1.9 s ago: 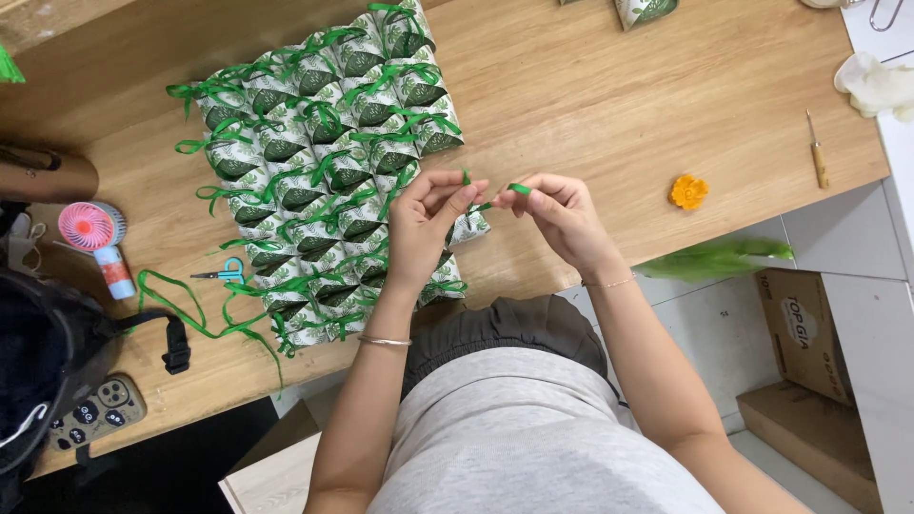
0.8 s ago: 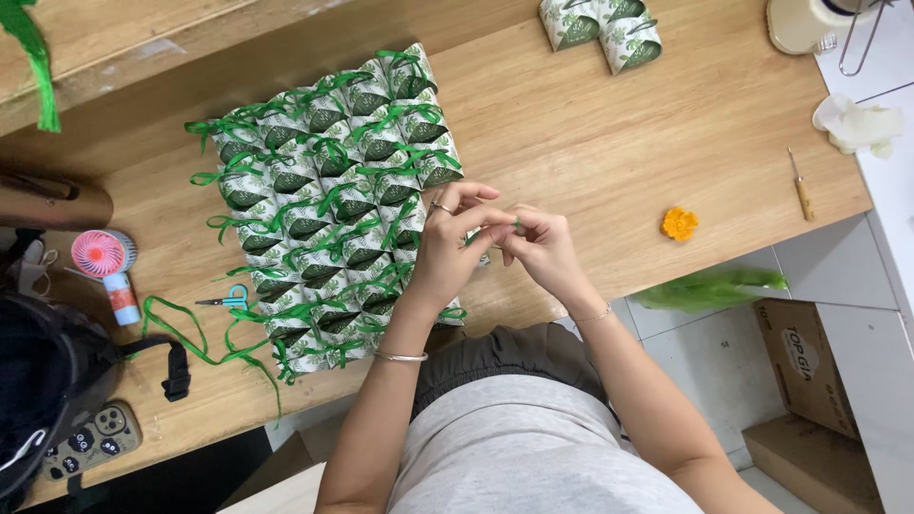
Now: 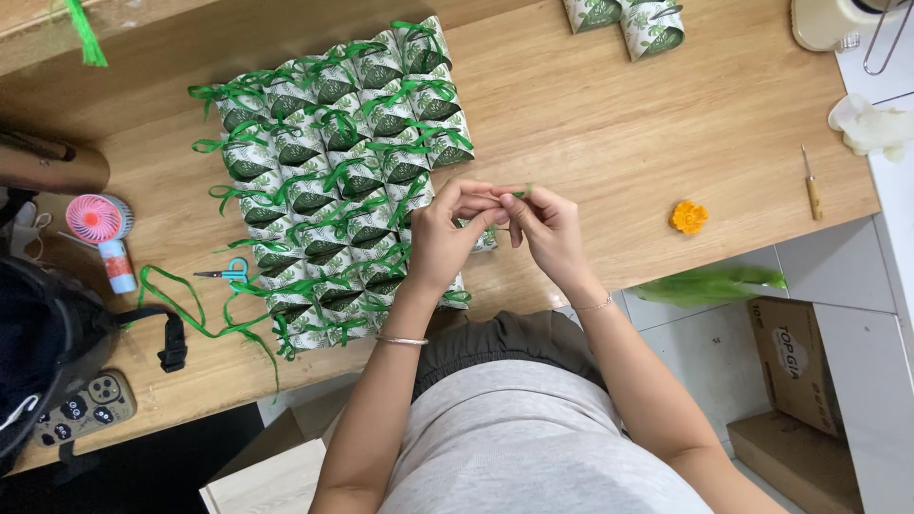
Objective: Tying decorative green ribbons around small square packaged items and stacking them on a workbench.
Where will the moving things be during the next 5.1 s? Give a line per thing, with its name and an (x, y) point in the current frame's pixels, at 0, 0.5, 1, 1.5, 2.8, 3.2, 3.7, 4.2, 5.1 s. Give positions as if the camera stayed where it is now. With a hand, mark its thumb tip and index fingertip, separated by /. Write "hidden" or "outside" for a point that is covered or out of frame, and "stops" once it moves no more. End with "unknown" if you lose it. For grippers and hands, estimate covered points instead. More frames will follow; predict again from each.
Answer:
green and white leaf-print gift box: (483, 237) (483, 237) (483, 237) (477, 230) (480, 241) (485, 242) (492, 235) (494, 249) (490, 262)
green satin ribbon: (508, 200) (491, 205) (486, 214) (479, 218) (480, 242) (486, 237) (493, 229) (500, 229) (488, 249)
left hand: (500, 210)/(485, 192) (487, 217)/(469, 204) (477, 209)/(462, 206) (439, 210)/(422, 215) (471, 245)/(467, 234) (462, 240)/(461, 247) (488, 230)/(495, 225) (500, 239)/(484, 228) (489, 242)/(487, 241)
right hand: (507, 199)/(499, 196) (494, 224)/(488, 206) (525, 196)/(528, 198) (535, 220)/(541, 226) (491, 255)/(499, 244) (522, 234)/(522, 242) (515, 222)/(506, 220) (508, 231)/(510, 222) (505, 249)/(505, 241)

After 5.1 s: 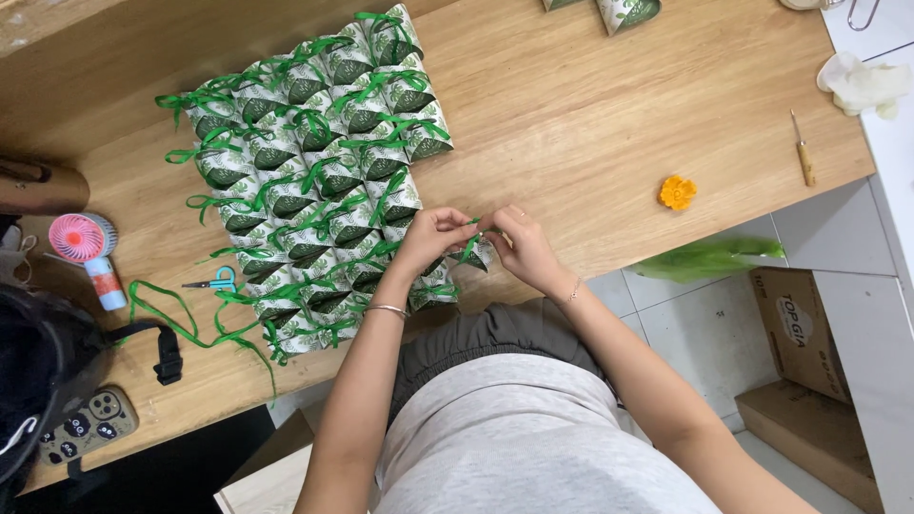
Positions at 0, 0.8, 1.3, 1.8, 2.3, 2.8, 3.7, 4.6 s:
green and white leaf-print gift box: (474, 250) (473, 239) (473, 238) (475, 242) (465, 233) (441, 173) (450, 164) (450, 164)
green satin ribbon: (473, 237) (470, 229) (473, 231) (472, 235) (448, 232) (435, 162) (447, 154) (447, 154)
green and white leaf-print gift box: (628, 13) (628, 13) (628, 13) (628, 13) (628, 13) (628, 13) (623, 20) (460, 273)
left hand: (474, 230)/(472, 229) (464, 217)/(462, 228) (465, 224)/(462, 231) (449, 219)/(437, 226) (441, 256)/(435, 248) (433, 268)/(430, 264) (484, 275)/(479, 272) outside
right hand: (489, 236)/(488, 228) (489, 228)/(490, 229) (494, 233)/(491, 237) (505, 249)/(515, 253) (475, 249)/(482, 230) (447, 177)/(447, 162) (598, 35)/(604, 28) (266, 97)/(208, 37)

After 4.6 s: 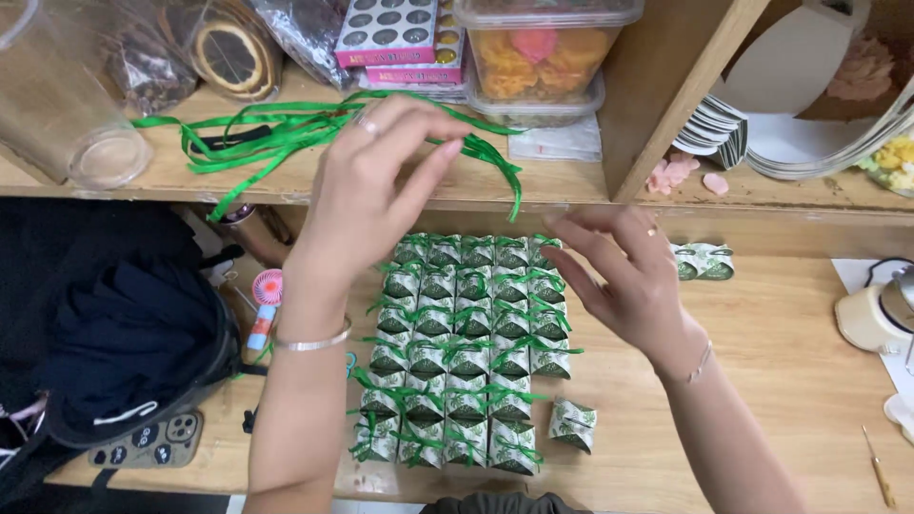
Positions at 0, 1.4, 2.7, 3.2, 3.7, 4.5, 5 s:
green and white leaf-print gift box: (573, 424) (573, 424) (579, 387) (577, 388) (584, 383) (614, 375) (623, 377)
green satin ribbon: hidden (868, 480) (616, 386) (604, 390) (571, 397) (604, 392) (607, 370)
right hand: (554, 246)/(562, 216) outside (578, 401)/(573, 395) (573, 414)/(567, 403) (586, 420)/(594, 411) (621, 407)/(611, 392) (615, 387)/(603, 382)

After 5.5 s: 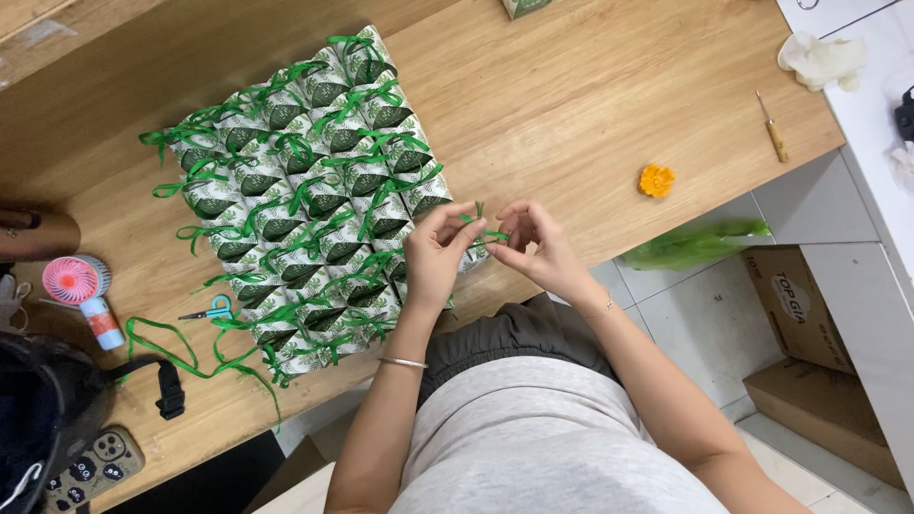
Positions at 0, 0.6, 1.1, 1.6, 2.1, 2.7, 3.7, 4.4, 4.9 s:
green satin ribbon: (487, 234) (464, 227) (473, 234) (470, 247) (468, 231) (480, 239) (466, 244) (470, 233) (462, 235)
left hand: (480, 224)/(474, 209) (470, 238)/(458, 210) (461, 237)/(455, 234) (462, 246)/(469, 253) (419, 229)/(419, 231) (378, 246)/(373, 251) (460, 263)/(451, 248) (459, 243)/(465, 238) (465, 245)/(457, 234)
right hand: (492, 245)/(496, 221) (482, 239)/(468, 224) (480, 239)/(474, 229) (474, 244)/(471, 248) (516, 227)/(515, 239) (573, 224)/(573, 233) (490, 258)/(498, 249) (488, 219)/(483, 227) (468, 237)/(464, 227)

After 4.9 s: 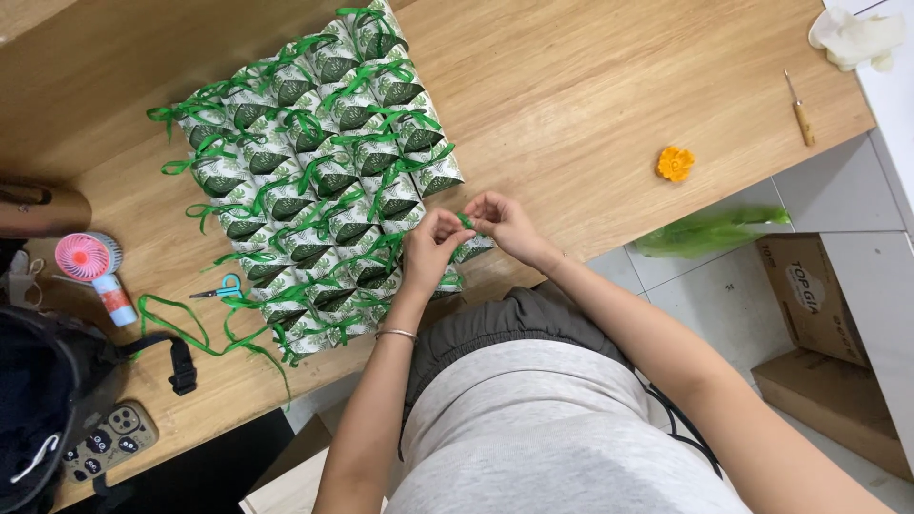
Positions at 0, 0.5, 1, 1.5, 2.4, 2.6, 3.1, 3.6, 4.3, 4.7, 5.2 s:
green and white leaf-print gift box: (473, 240) (471, 245) (465, 241) (470, 235) (471, 235) (471, 235) (473, 235) (464, 216) (443, 216) stops
green satin ribbon: (466, 221) (463, 224) (463, 228) (457, 225) (469, 234) (469, 233) (469, 238) (464, 214) (439, 213) stops
left hand: (468, 232)/(460, 220) (465, 232)/(457, 229) (460, 228)/(455, 225) (456, 226)/(455, 231) (439, 237)/(432, 230) (438, 238)/(430, 232) (440, 245)/(423, 230) (398, 295)/(390, 285) (411, 297)/(408, 286) (475, 271)/(465, 260) unknown
right hand: (471, 224)/(468, 213) (470, 230)/(471, 219) (471, 232)/(468, 221) (487, 211)/(489, 197) (498, 227)/(504, 223) (497, 223)/(505, 221) (501, 236)/(511, 211) (482, 234)/(483, 186) (524, 164)/(516, 136) outside outside

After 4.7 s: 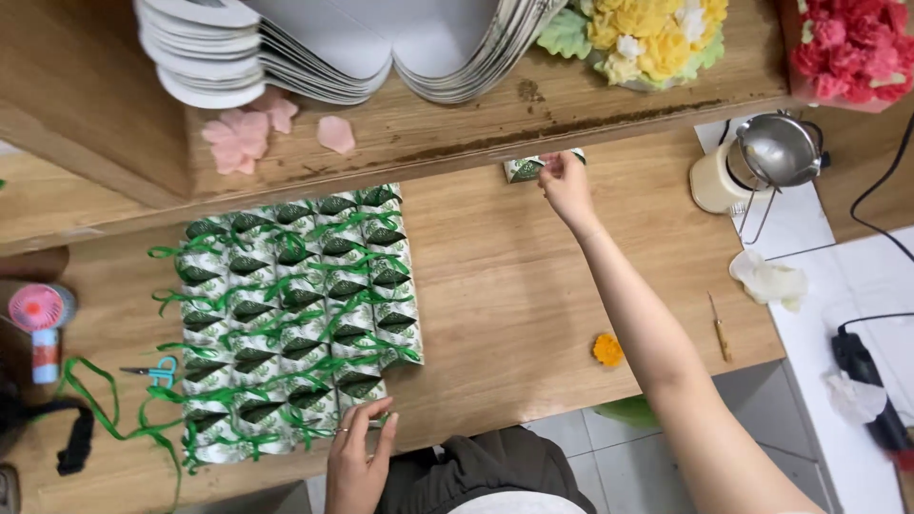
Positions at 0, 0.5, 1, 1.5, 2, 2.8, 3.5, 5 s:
green and white leaf-print gift box: (524, 168) (508, 177) (439, 369) (426, 371) stops
green satin ribbon: hidden hidden hidden hidden outside (277, 208) hidden hidden
right hand: (542, 173)/(539, 164) (519, 168)/(521, 166) (446, 361)/(445, 357) (372, 355)/(366, 341) outside (402, 246)/(383, 248) (428, 439)/(433, 422) (413, 434)/(410, 429)

